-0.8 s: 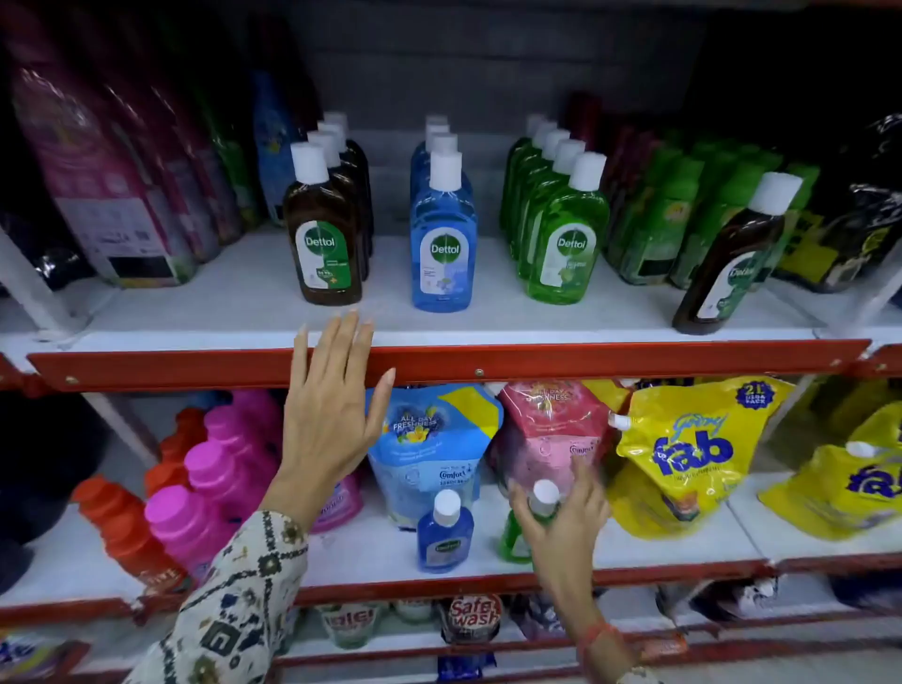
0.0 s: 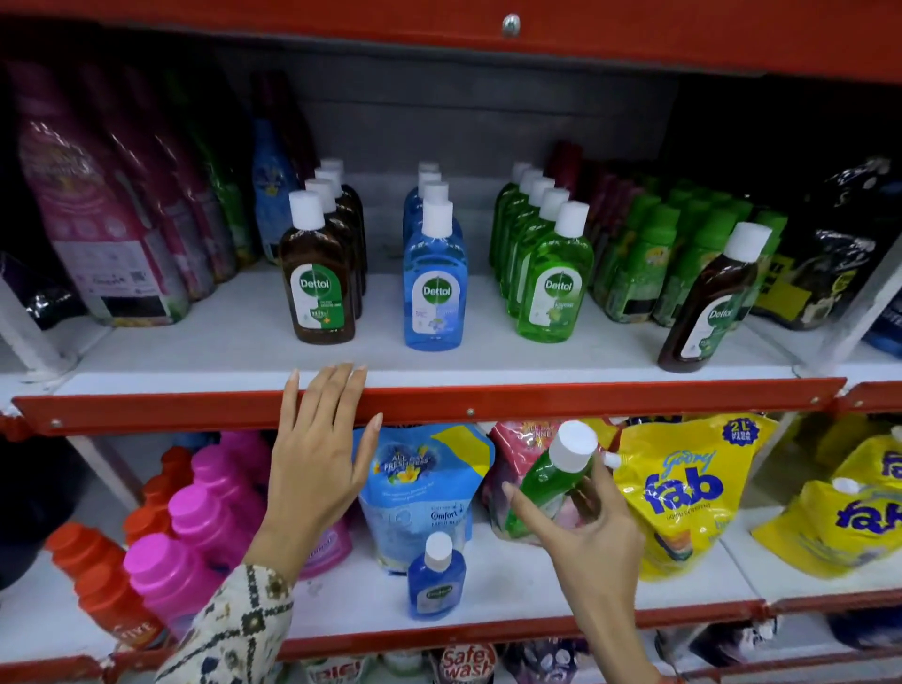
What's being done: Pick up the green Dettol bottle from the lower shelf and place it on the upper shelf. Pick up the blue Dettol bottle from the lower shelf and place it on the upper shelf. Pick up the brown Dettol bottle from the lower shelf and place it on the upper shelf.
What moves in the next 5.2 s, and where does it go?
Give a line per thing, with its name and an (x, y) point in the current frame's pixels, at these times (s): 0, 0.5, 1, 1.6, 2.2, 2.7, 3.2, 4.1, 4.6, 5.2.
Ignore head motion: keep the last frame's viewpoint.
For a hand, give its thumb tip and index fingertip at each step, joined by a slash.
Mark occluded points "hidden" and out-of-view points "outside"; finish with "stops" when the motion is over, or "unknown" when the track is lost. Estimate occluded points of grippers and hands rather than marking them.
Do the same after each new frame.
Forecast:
green Dettol bottle: (547, 482) (570, 303) stops
blue Dettol bottle: (435, 580) (435, 580) (435, 580) (435, 580) (440, 550) (460, 339) (433, 309) stops
brown Dettol bottle: (712, 306) (712, 306) (712, 306) (712, 306) (712, 306) (712, 306) (712, 306) (712, 303) (676, 312) (377, 297)
left hand: (373, 414)/(355, 371) (378, 413)/(359, 380) (377, 414)/(359, 380) (347, 423)/(330, 372) (345, 422)/(329, 379) (346, 424)/(333, 386) (345, 419)/(334, 390) (348, 417)/(329, 393) (350, 420)/(332, 392) (254, 418)/(242, 386)
right hand: (509, 494)/(573, 436) (535, 289)/(611, 253) (533, 296)/(592, 270) (405, 571)/(495, 518) (409, 568)/(461, 526) (427, 352)/(480, 313) (404, 298)/(458, 286) (665, 321)/(738, 311) (634, 324)/(703, 310) (320, 324)/(413, 275)

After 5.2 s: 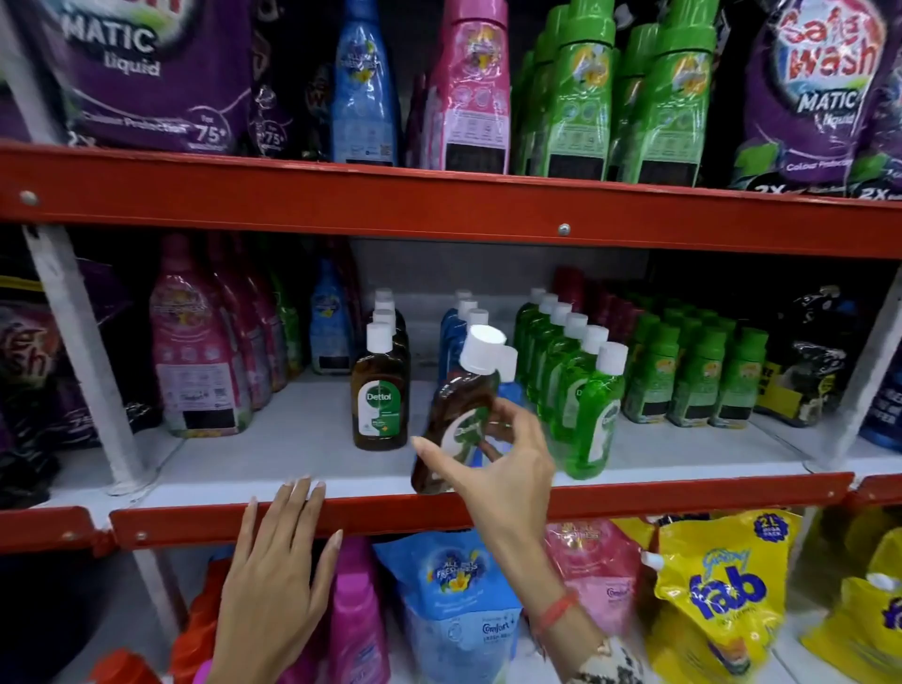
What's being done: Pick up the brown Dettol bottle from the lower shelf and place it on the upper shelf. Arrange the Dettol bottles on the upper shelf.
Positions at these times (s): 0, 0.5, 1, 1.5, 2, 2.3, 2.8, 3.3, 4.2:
blue Dettol bottle: (507, 402) (507, 402) (507, 402) (507, 402) (494, 424) stops
brown Dettol bottle: (458, 416) (381, 424) stops
left hand: (339, 529)/(317, 496) (329, 524)/(315, 476) (345, 458)/(349, 431) (338, 457)/(329, 431) (463, 428)/(490, 437) (460, 407)/(462, 424) (459, 422)/(460, 418) (620, 417)/(620, 444) (592, 397)/(578, 430)
right hand: (418, 441)/(485, 397) (339, 437)/(413, 417) (396, 436)/(398, 439) (432, 443)/(420, 437) (534, 407)/(509, 437) (527, 410)/(504, 442) (568, 412)/(540, 431) (643, 403)/(623, 448) (655, 411)/(633, 452)

